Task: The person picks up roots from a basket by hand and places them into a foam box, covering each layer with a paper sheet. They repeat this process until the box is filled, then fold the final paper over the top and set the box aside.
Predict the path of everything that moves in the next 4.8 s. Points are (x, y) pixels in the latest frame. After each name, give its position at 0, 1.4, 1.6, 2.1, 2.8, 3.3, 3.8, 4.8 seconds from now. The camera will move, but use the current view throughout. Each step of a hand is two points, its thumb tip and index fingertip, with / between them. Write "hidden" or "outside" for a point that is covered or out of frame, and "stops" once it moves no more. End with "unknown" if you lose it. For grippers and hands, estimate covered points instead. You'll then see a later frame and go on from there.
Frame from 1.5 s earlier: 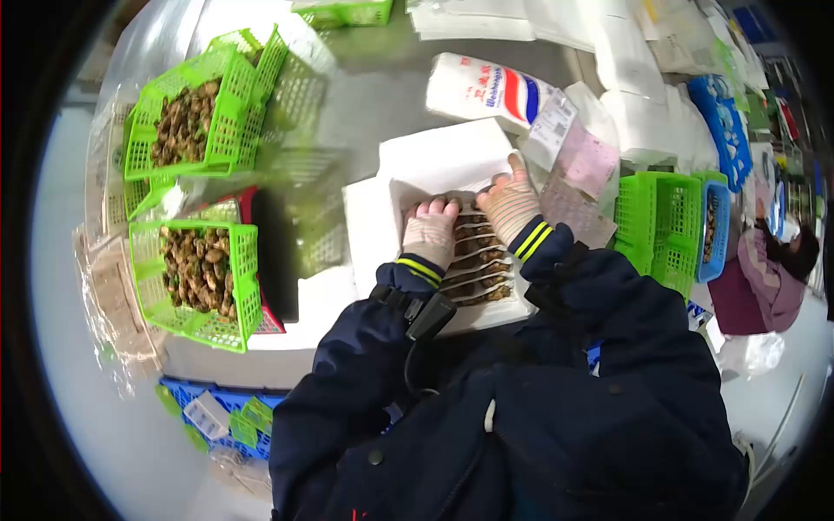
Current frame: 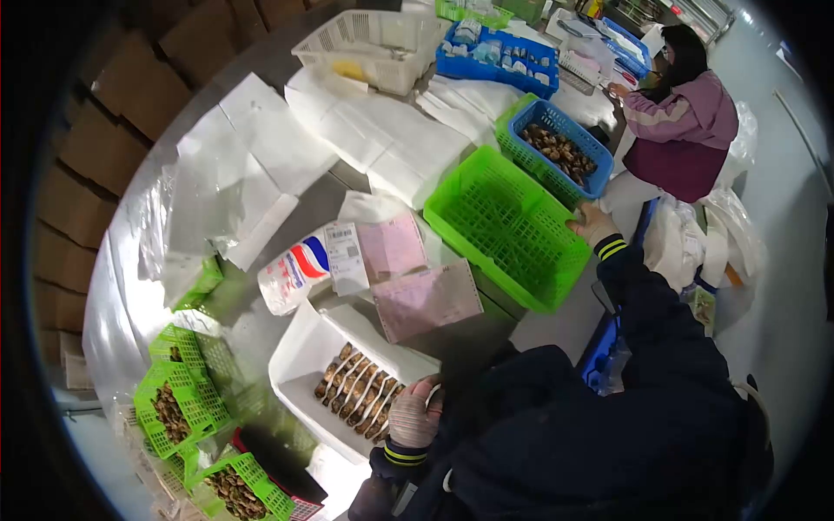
blue basket of roots nested in a green basket: (558, 154) (558, 154) (555, 140) (567, 124) (554, 155) stops
soft white paper sheet: (469, 107) (493, 92) (489, 104) (455, 110) (350, 318) (333, 400) (307, 407) (303, 427)
left hand: (441, 391)/(439, 377) (496, 133)/(476, 133) (478, 134)/(474, 139) (419, 108)/(420, 106) (327, 451)/(334, 430) (332, 462)/(349, 454) (338, 464)/(346, 448) (314, 472)/(317, 454)
right hand: (567, 222)/(576, 206) (502, 142)/(491, 139) (548, 149)/(543, 129) (561, 140)/(564, 124) (492, 182)/(486, 170) (356, 411)/(349, 401) (305, 454)/(320, 453) (317, 462)/(314, 454)

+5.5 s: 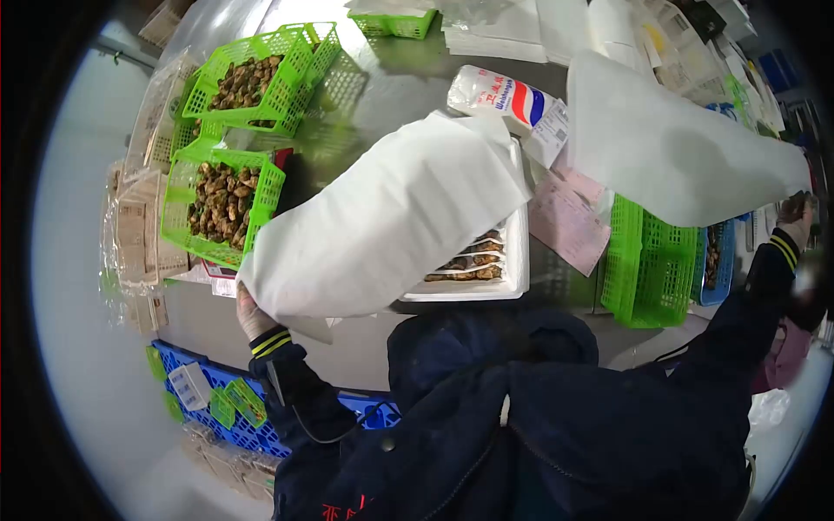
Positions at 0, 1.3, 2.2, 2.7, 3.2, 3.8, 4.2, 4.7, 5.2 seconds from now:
soft white paper sheet: (384, 221) (370, 237) (438, 259) (451, 265) (398, 272) (419, 51) (410, 90) (423, 86) (399, 93)
soft white paper sheet: (671, 150) (568, 171) (568, 171) (568, 171) (568, 171) (568, 171) (568, 171) (568, 171) hidden
left hand: (238, 278)/(253, 261) (235, 325)/(237, 308) (365, 263)/(361, 252) (393, 253)/(397, 244) (380, 269)/(379, 247) (331, 76)/(338, 56) (386, 132)/(395, 119) (406, 89)/(392, 91) (381, 123)/(363, 99)
right hand: (807, 200)/(801, 192) (509, 156)/(503, 140) (466, 301)/(452, 266) (506, 271)/(509, 251) (465, 282)/(457, 242) (479, 35)/(455, 32) (455, 100)/(437, 99) (448, 92)/(464, 95) (439, 87)/(440, 73)

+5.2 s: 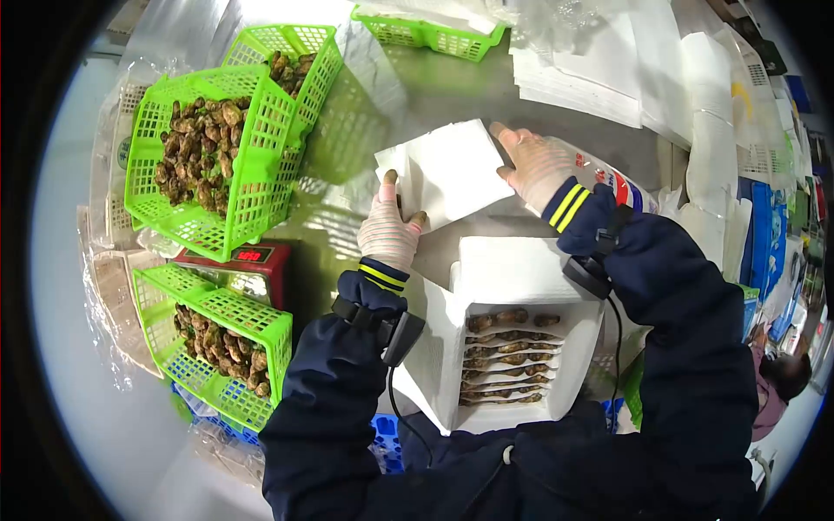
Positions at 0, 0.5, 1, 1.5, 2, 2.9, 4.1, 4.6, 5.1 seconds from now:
soft white paper sheet: (446, 172) (435, 174) (432, 170) (432, 169) (433, 159) (433, 152) (551, 374) (577, 345) (640, 236)
white paper liner: (512, 270) (512, 270) (512, 270) (512, 270) (512, 270) (512, 270) (512, 270) (512, 270) (537, 250)
left hand: (417, 219)/(387, 175) (429, 244)/(433, 208) (411, 209)/(405, 194) (408, 220)/(406, 201) (398, 189)/(391, 173) (395, 177)/(383, 161) (516, 385)/(522, 373) (538, 355)/(542, 330) (489, 265)/(471, 230)
right hand: (509, 171)/(509, 140) (498, 196)/(486, 189) (494, 175)/(493, 160) (493, 182)/(484, 168) (486, 157)/(489, 145) (477, 147)/(468, 127) (580, 388)/(583, 350) (601, 358)/(605, 339) (648, 270)/(648, 257)

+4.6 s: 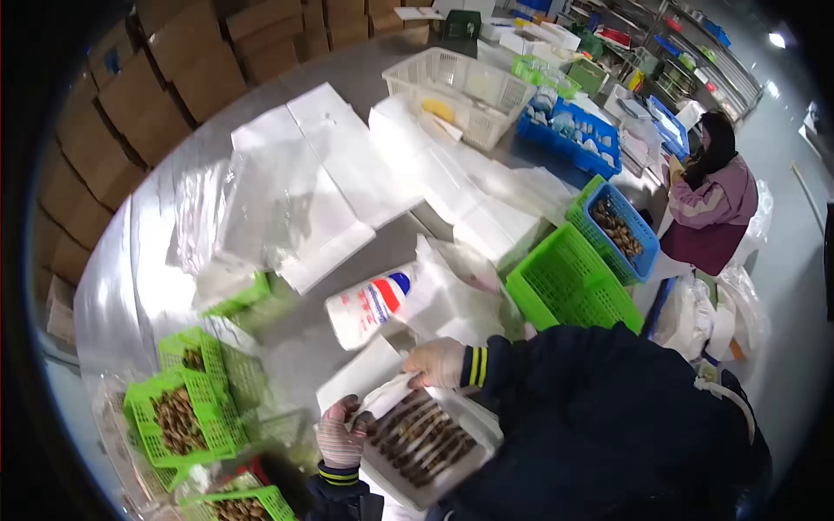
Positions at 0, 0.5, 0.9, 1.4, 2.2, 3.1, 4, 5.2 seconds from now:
soft white paper sheet: (388, 393) (394, 300) (345, 347) (371, 403) (377, 395) (387, 395) hidden hidden
white paper liner: (358, 373) (358, 363) (402, 410) (422, 433) (421, 427) (422, 425) (372, 389) (374, 377)
left hand: (366, 415)/(353, 401) (324, 391)/(311, 381) (376, 452)/(378, 439) (405, 439)/(390, 422) (386, 417)/(372, 399) (385, 416)/(381, 402) (380, 454)/(367, 440) (365, 398)/(360, 387)
right hand: (416, 387)/(417, 374) (415, 310)/(418, 301) (382, 353)/(381, 335) (398, 390)/(396, 383) (403, 397)/(390, 386) (420, 416)/(400, 407) (379, 366)/(387, 351) (396, 382)/(393, 375)

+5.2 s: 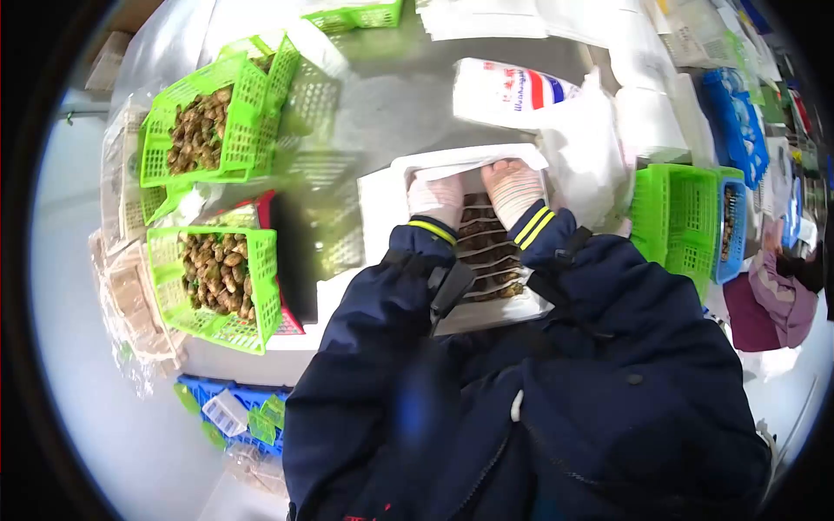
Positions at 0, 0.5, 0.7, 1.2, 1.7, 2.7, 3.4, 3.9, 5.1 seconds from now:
left hand: (452, 176)/(451, 162) (470, 166)/(470, 158) (457, 162)/(461, 158) (462, 181)/(457, 178) (459, 197)/(459, 178) (453, 201)/(460, 170) (481, 222)/(472, 181) (478, 204)/(446, 168) (477, 231)/(463, 184)
right hand: (495, 179)/(495, 171) (491, 165)/(496, 160) (495, 166)/(495, 158) (493, 177)/(493, 173) (497, 184)/(493, 175) (498, 187)/(494, 177) (494, 173)/(500, 175) (492, 193)/(500, 163) (593, 283)/(591, 275)

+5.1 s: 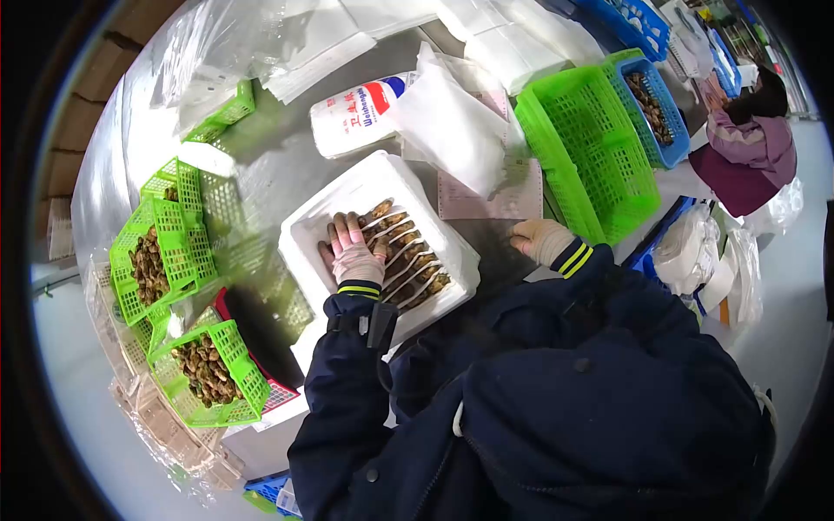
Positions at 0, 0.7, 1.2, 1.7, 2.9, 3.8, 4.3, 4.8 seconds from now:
long rectangular white paper sheet: (391, 10) (391, 10) (391, 10) outside (352, 211) (329, 195) (318, 188) (335, 207)
left hand: (382, 246)/(348, 213) (336, 278)/(297, 272) (399, 226)/(370, 192) (401, 226)/(373, 199) (372, 324)/(346, 299) (333, 297)/(328, 286) (353, 300)/(354, 295) (373, 313)/(377, 310)
right hand: (512, 238)/(510, 231) (482, 201)/(483, 196) (387, 61)/(386, 65) (371, 2)/(377, 4) (444, 261)/(452, 204) (418, 237)/(412, 213) (420, 254)/(419, 255) (444, 278)/(450, 278)

